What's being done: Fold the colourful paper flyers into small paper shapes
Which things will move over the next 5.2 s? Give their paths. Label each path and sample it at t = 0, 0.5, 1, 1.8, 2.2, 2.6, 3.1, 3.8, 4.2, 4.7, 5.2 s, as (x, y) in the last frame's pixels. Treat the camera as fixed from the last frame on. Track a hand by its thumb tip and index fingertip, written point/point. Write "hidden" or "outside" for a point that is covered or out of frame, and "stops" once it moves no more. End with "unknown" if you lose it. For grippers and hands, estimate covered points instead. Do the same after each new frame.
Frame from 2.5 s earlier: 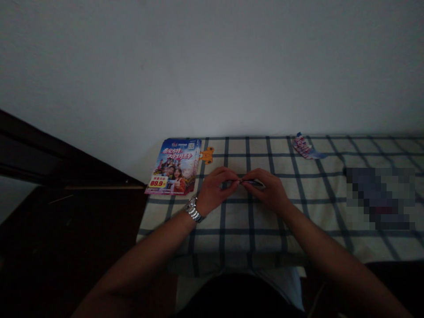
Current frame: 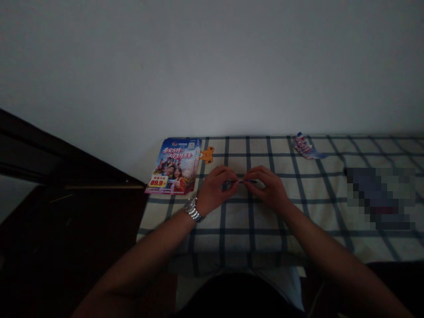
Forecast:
folded colourful paper boat: (241, 180) (241, 180) (242, 180) (243, 181) (242, 179) (241, 177) (241, 178) (238, 172) (240, 172) (243, 174) (243, 173)
left hand: (237, 183)/(237, 183) (239, 184)/(239, 184) (239, 184)/(239, 183) (240, 184)/(240, 183) (239, 184)/(239, 179) (236, 181)/(237, 180) (239, 184)/(242, 182) (234, 178)/(235, 173) (236, 179)/(237, 171) (242, 186)/(242, 177) (240, 184)/(242, 176)
right hand: (246, 183)/(244, 182) (245, 184)/(243, 184) (245, 184)/(243, 182) (245, 185)/(244, 185) (247, 181)/(245, 180) (247, 180)/(245, 176) (251, 180)/(247, 179) (253, 176)/(254, 165) (245, 182)/(245, 172) stops

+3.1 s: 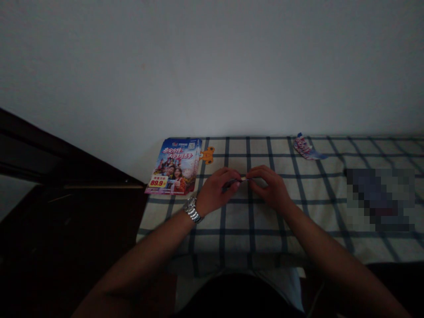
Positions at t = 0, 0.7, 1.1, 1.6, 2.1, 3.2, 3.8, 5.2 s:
left hand: (239, 184)/(242, 182) (234, 178)/(235, 174) (237, 180)/(237, 171) (243, 186)/(242, 177) (241, 184)/(242, 177) (239, 184)/(243, 175) (240, 184)/(243, 176) (239, 179)/(237, 177)
right hand: (251, 180)/(247, 180) (253, 176)/(254, 166) (245, 182)/(246, 173) stops

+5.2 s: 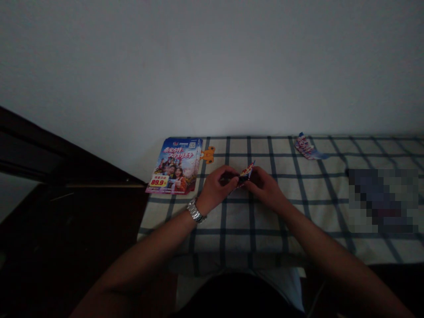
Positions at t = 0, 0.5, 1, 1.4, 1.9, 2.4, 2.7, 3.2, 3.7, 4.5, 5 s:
right hand: (244, 183)/(245, 175) (244, 183)/(245, 175) (245, 182)/(245, 173) (247, 177)/(249, 170) (249, 176)/(249, 172) (250, 178)/(248, 176) (251, 179)/(247, 175) (252, 178)/(247, 174) (246, 182)/(246, 168) (248, 179)/(246, 170) (244, 183)/(243, 170)

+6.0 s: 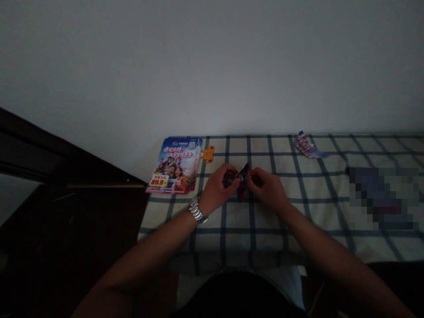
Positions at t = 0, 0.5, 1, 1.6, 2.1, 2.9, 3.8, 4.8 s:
folded colourful paper boat: (241, 180) (243, 182) (242, 184) (241, 184) (244, 181) (244, 173) (239, 174) (242, 171)
left hand: (240, 180)/(237, 175) (238, 181)/(235, 177) (237, 181)/(233, 184) (234, 182)/(231, 185) (239, 179)/(233, 181) (240, 179)/(236, 173) (231, 170)/(231, 168) (236, 177)/(236, 168)
right hand: (246, 179)/(250, 182) (245, 180)/(253, 186) (246, 182)/(251, 186) (246, 183)/(251, 186) (248, 179)/(255, 185) (248, 175)/(252, 181) (253, 172)/(253, 169) (258, 166)/(258, 167)

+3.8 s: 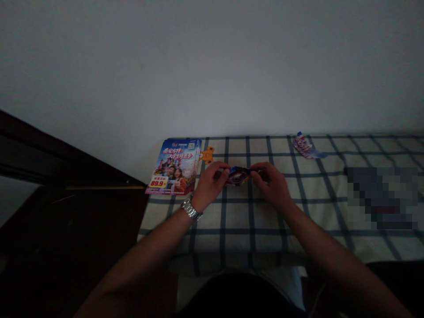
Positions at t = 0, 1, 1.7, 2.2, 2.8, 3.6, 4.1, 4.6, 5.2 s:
folded colourful paper boat: (238, 175) (241, 171) (240, 170) (239, 171) (239, 172) (237, 172) (239, 171) (242, 171) (249, 174)
left hand: (230, 171)/(231, 169) (235, 178)/(235, 169) (233, 176)/(233, 169) (233, 176)/(234, 170) (232, 176)/(233, 170) (226, 170)/(227, 165) (227, 173)/(231, 171) (230, 173)/(231, 171) (233, 174)/(232, 172)
right hand: (252, 173)/(252, 169) (257, 166)/(257, 168) (246, 180)/(248, 167) (246, 180)/(245, 169) (247, 179)/(246, 169) (249, 178)/(247, 167) (252, 174)/(251, 171) (257, 169)/(257, 165) (261, 171)/(259, 160)

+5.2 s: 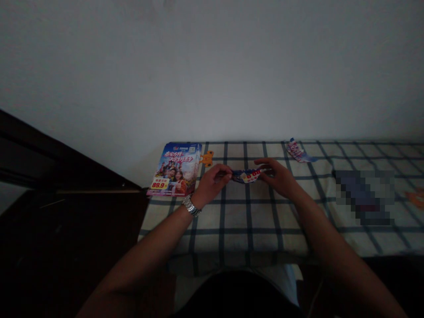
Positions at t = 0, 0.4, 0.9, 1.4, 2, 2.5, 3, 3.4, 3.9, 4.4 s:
folded blue and pink paper boat: (297, 153) (297, 153) (297, 153) (297, 153) (297, 153) (297, 153) (297, 152) (292, 152) (258, 157) (245, 170)
left hand: (231, 176)/(231, 174) (233, 180)/(234, 178) (230, 175)/(231, 167) (239, 185)/(239, 174) (234, 178)/(233, 175) (231, 175)/(231, 172) (230, 176)/(232, 172) stops
right hand: (258, 173)/(255, 163) (243, 192)/(242, 174) (248, 186)/(244, 172) (251, 181)/(242, 168) (249, 182)/(240, 169) (288, 161)/(289, 151) (300, 159)/(306, 152) (300, 159)/(302, 157) (270, 164)/(270, 159) (259, 176)/(257, 172)

